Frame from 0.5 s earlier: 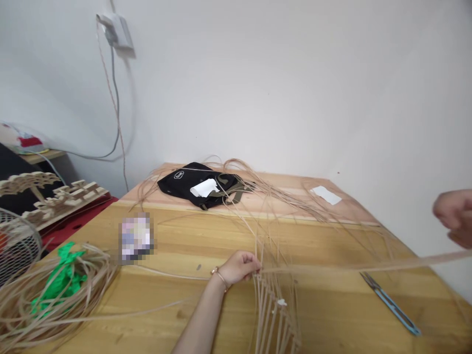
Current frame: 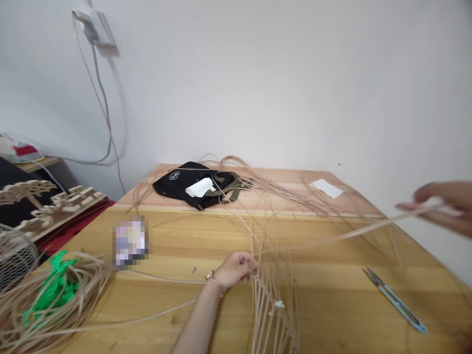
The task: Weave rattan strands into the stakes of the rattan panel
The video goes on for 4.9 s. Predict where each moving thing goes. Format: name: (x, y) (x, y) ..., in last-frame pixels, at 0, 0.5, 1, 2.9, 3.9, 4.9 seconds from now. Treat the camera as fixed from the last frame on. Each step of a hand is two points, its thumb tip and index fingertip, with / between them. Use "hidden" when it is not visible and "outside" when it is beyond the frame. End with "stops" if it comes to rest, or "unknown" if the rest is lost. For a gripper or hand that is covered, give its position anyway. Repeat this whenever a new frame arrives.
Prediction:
woven rattan panel: (271, 305) (267, 302) (259, 289) (261, 303) (271, 306) (270, 302)
long rattan weaving strand: hidden (277, 244) (258, 253) hidden (301, 269) (307, 272)
left hand: (260, 262)/(255, 271) (253, 262)/(252, 266) (247, 267)/(251, 264) (249, 266)/(250, 275) (256, 268)/(253, 274) (249, 280)/(247, 268)

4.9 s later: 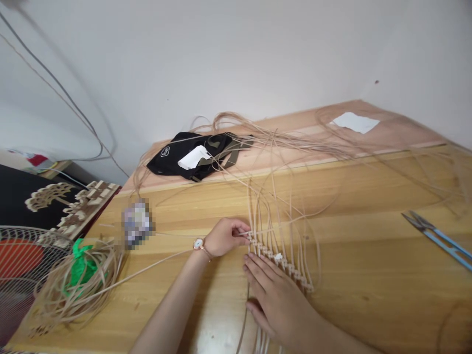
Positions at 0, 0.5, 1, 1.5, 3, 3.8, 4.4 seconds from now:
woven rattan panel: (277, 264) (279, 263) (282, 266) (280, 268) (275, 276) (276, 275) (278, 273)
left hand: (252, 244)/(250, 233) (252, 241)/(251, 234) (254, 241)/(258, 238) (255, 241)/(256, 236) (249, 244)/(256, 243) stops
right hand: (248, 301)/(241, 269) (239, 288)/(242, 262) (243, 278)/(245, 253) (264, 221)/(260, 223) (251, 210)/(257, 219) stops

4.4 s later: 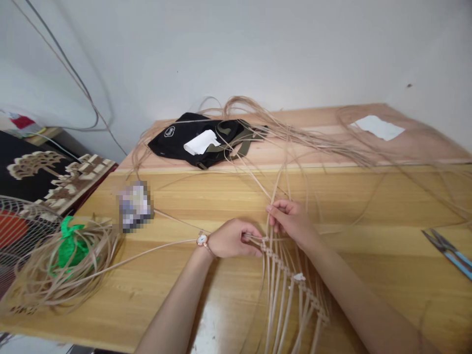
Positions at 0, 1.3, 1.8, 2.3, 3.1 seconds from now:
woven rattan panel: (291, 279) (284, 281) (282, 279) (284, 264) (276, 246)
long rattan weaving strand: (343, 228) (343, 228) (343, 228) (343, 228) (274, 209)
left hand: (263, 255)/(262, 245) (270, 247)/(269, 239) (260, 272)/(267, 241) (267, 248)/(263, 230) (260, 232)/(257, 218)

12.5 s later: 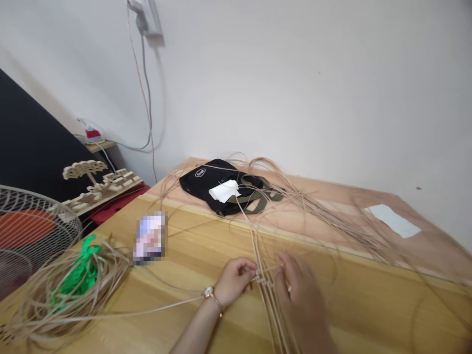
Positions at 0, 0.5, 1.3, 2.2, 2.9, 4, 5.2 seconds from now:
woven rattan panel: (273, 293) (271, 294) (277, 300) (279, 304) (279, 304) (282, 309) (280, 311)
long rattan weaving strand: (274, 267) (293, 254) (296, 257) (298, 257) (297, 253) stops
left hand: (258, 271)/(258, 272) (260, 273)/(258, 274) (262, 269)/(259, 276) (263, 272)/(259, 276) (263, 267)/(261, 272) (262, 275)/(261, 275) (266, 288)/(265, 294)
right hand: (282, 271)/(275, 256) (269, 271)/(258, 262) (264, 273)/(259, 273) (265, 274)/(260, 271) (267, 276)/(261, 273) (261, 282)/(265, 293) (260, 282)/(260, 292)

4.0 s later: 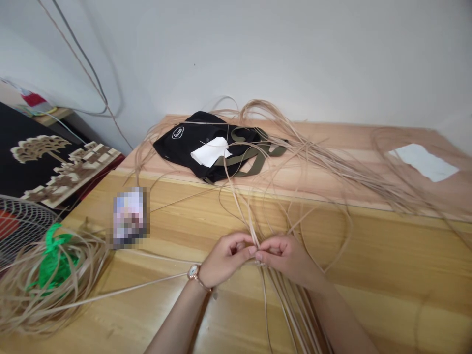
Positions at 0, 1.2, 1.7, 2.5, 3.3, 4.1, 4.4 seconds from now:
long rattan weaving strand: (299, 223) (298, 222) (299, 222) (299, 222) (303, 228) (289, 234) (273, 220)
left hand: (256, 248)/(257, 245) (262, 263)/(261, 265) (261, 259)/(261, 258) (263, 257)/(261, 260) (261, 258)/(260, 258) stops
right hand: (257, 254)/(261, 264) (255, 253)/(256, 262) (258, 247)/(258, 262) (264, 235)/(259, 244) (256, 246)/(255, 247) (269, 250)/(271, 256) (263, 243)/(264, 249)

